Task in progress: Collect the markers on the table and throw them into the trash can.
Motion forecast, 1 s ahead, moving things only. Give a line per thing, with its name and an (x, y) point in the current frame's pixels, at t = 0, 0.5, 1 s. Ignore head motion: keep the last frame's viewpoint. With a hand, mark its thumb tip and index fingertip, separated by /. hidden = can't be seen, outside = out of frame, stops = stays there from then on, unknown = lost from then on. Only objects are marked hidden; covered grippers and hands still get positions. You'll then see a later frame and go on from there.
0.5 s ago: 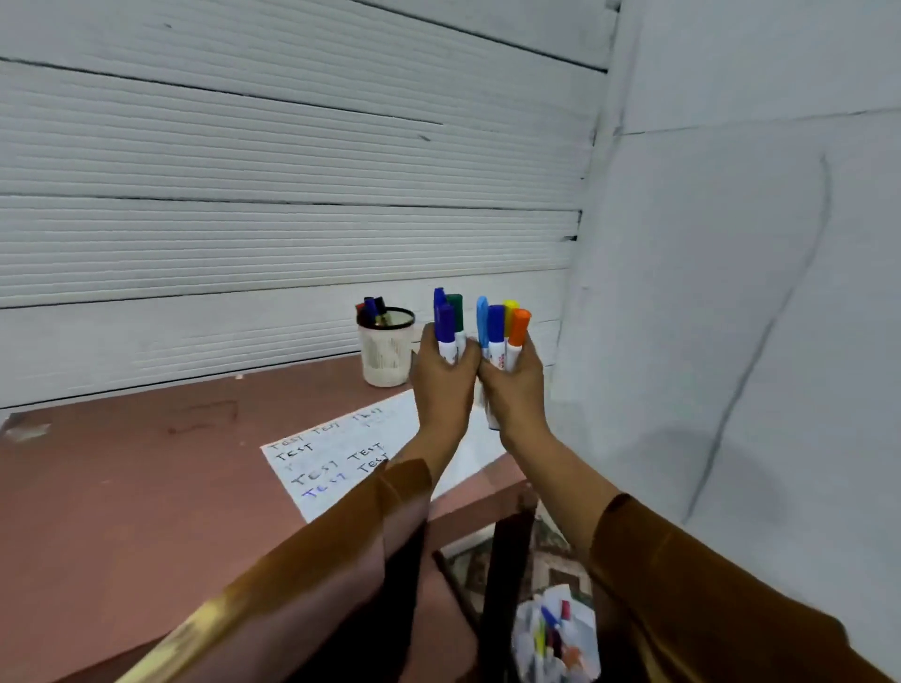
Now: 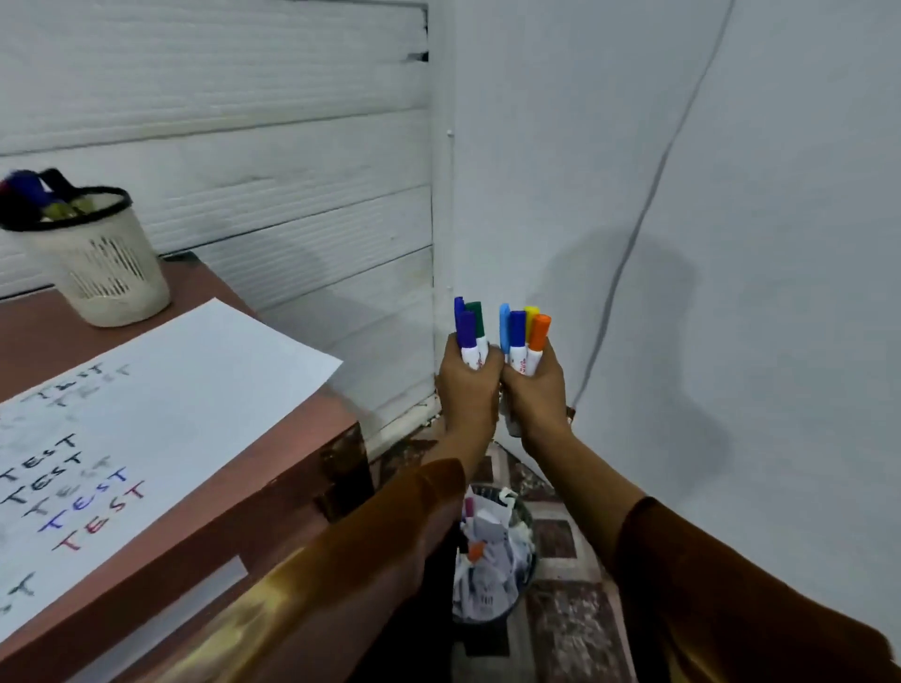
bunch of blue and green markers: (470, 338) (453, 485) (452, 517)
bunch of orange, yellow and blue markers: (522, 348) (483, 489) (480, 520)
left hand: (496, 345)/(477, 332) (467, 493)/(457, 483) (465, 511)/(448, 506)
right hand: (491, 347)/(508, 331) (469, 501)/(475, 491) (471, 527)/(481, 514)

